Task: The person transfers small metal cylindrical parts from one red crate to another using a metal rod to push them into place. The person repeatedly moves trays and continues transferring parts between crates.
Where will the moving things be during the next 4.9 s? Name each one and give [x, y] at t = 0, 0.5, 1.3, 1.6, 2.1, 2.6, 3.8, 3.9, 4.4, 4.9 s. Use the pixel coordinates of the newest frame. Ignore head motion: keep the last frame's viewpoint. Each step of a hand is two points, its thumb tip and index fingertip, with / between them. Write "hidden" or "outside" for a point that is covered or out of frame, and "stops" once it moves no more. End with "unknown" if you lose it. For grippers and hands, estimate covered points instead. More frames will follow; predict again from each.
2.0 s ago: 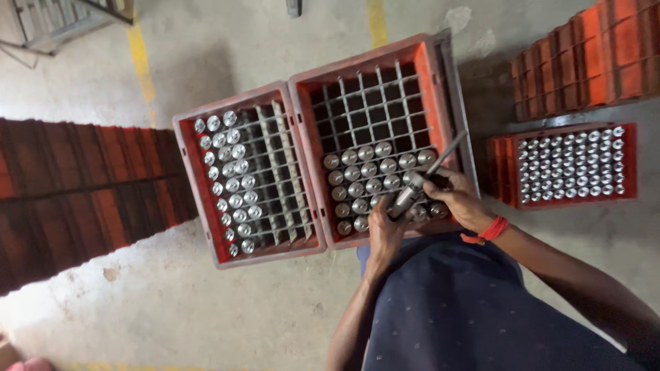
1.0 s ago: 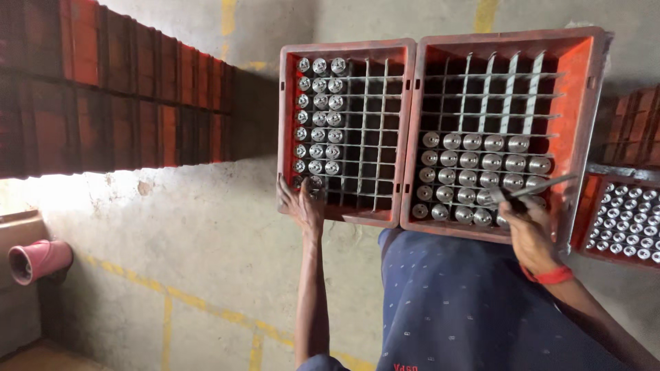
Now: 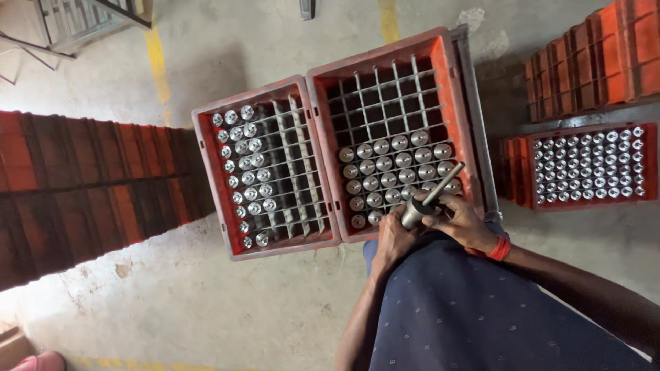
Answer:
metal rod tool with ring head: [437, 190] [509, 149] [443, 182] [416, 189] [423, 193] [482, 153] [409, 187] [405, 180] [442, 176] [474, 154]
shiny metal cylinder: [411, 215] [436, 135] stops
shiny metal cylinder: [262, 239] [262, 239] [262, 240] [241, 244] [399, 218] [344, 140] stops
shiny metal cylinder: [244, 227] [244, 227] [244, 227] [244, 227] [244, 227] [244, 227] [299, 208] [348, 211] [415, 211] [361, 134]
left hand: [422, 223]/[414, 208] [424, 161]/[430, 134] [272, 240]/[261, 239] [262, 237]/[255, 228] [414, 228]/[407, 216] [346, 161]/[341, 137] [318, 207]/[316, 205] [358, 208]/[354, 201] [429, 224]/[421, 206] [354, 152]/[362, 130]
right hand: [424, 217]/[416, 196] [486, 167]/[485, 157] [428, 202]/[426, 188] [405, 210]/[401, 196] [411, 221]/[403, 199] [460, 169]/[459, 161] [398, 212]/[394, 195] [393, 207]/[390, 193] [432, 207]/[423, 190] [455, 172]/[452, 163]

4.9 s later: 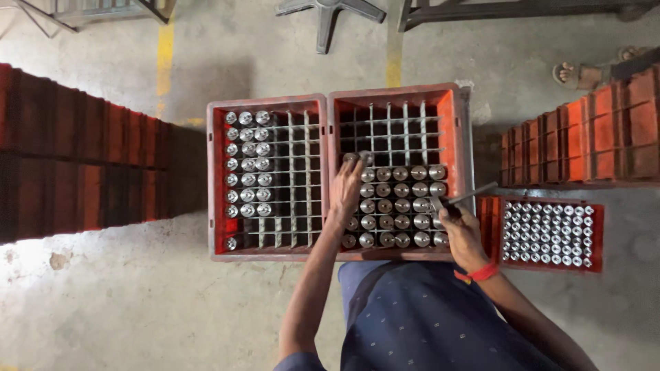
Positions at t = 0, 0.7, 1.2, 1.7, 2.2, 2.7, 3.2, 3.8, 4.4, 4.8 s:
metal rod tool with ring head: [461, 198] [422, 208] [419, 217] [418, 216] [489, 192] [486, 218] [430, 208] [414, 210] [455, 204] [481, 200]
shiny metal cylinder: [232, 243] [236, 241] [225, 255] [389, 238] [380, 170] [383, 158] stops
shiny metal cylinder: [264, 209] [264, 209] [264, 209] [264, 209] [264, 209] [264, 209] [267, 209] [345, 224] [414, 229] [399, 159]
left hand: [352, 176]/[364, 157] [239, 234]/[232, 232] [239, 249]/[230, 235] [397, 250]/[388, 235] [378, 182]/[374, 162] [298, 221]/[297, 204] [279, 212]/[263, 201] [356, 225]/[353, 221] [416, 242]/[405, 222] [382, 175]/[397, 153]
right hand: [442, 211]/[441, 202] [407, 227]/[404, 214] [405, 236]/[402, 226] [402, 244]/[397, 221] [470, 204]/[468, 200] [468, 231]/[468, 225] [412, 225]/[409, 213] [400, 233]/[397, 217] [440, 223]/[436, 209] [465, 215]/[463, 207]

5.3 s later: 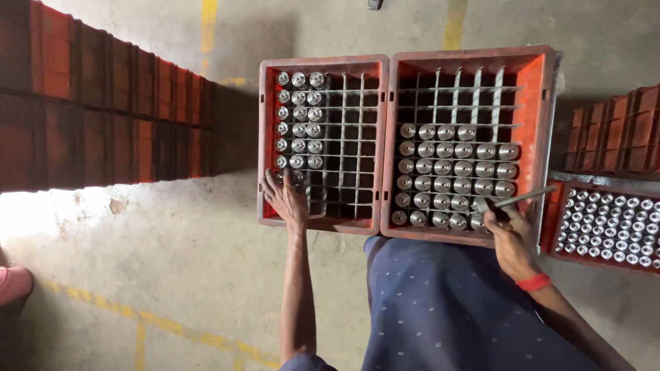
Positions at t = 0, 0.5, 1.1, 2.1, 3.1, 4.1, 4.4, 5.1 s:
metal rod tool with ring head: [509, 201] [465, 198] [484, 205] [539, 205] [456, 193] [561, 207] [549, 208] [460, 196]
shiny metal cylinder: [296, 177] [316, 187] [457, 225] [487, 133] stops
shiny metal cylinder: [279, 177] [279, 177] [279, 177] [282, 176] [419, 221] [507, 134] stops
shiny metal cylinder: [315, 162] [315, 162] [315, 162] [315, 162] [315, 162] [315, 162] [315, 162] [374, 195]
left hand: [302, 180]/[289, 170] [335, 186]/[329, 182] [460, 242]/[455, 231] [305, 180]/[294, 170] [424, 229]/[416, 219] [475, 162]/[488, 142] [337, 169]/[327, 153] [390, 196]/[381, 195]
right hand: [487, 215]/[486, 203] [446, 217]/[444, 200] [468, 231]/[463, 209] [516, 217]/[513, 212] [439, 218]/[434, 199] [543, 216]/[542, 210] [523, 217]/[522, 212] [442, 218]/[440, 201]

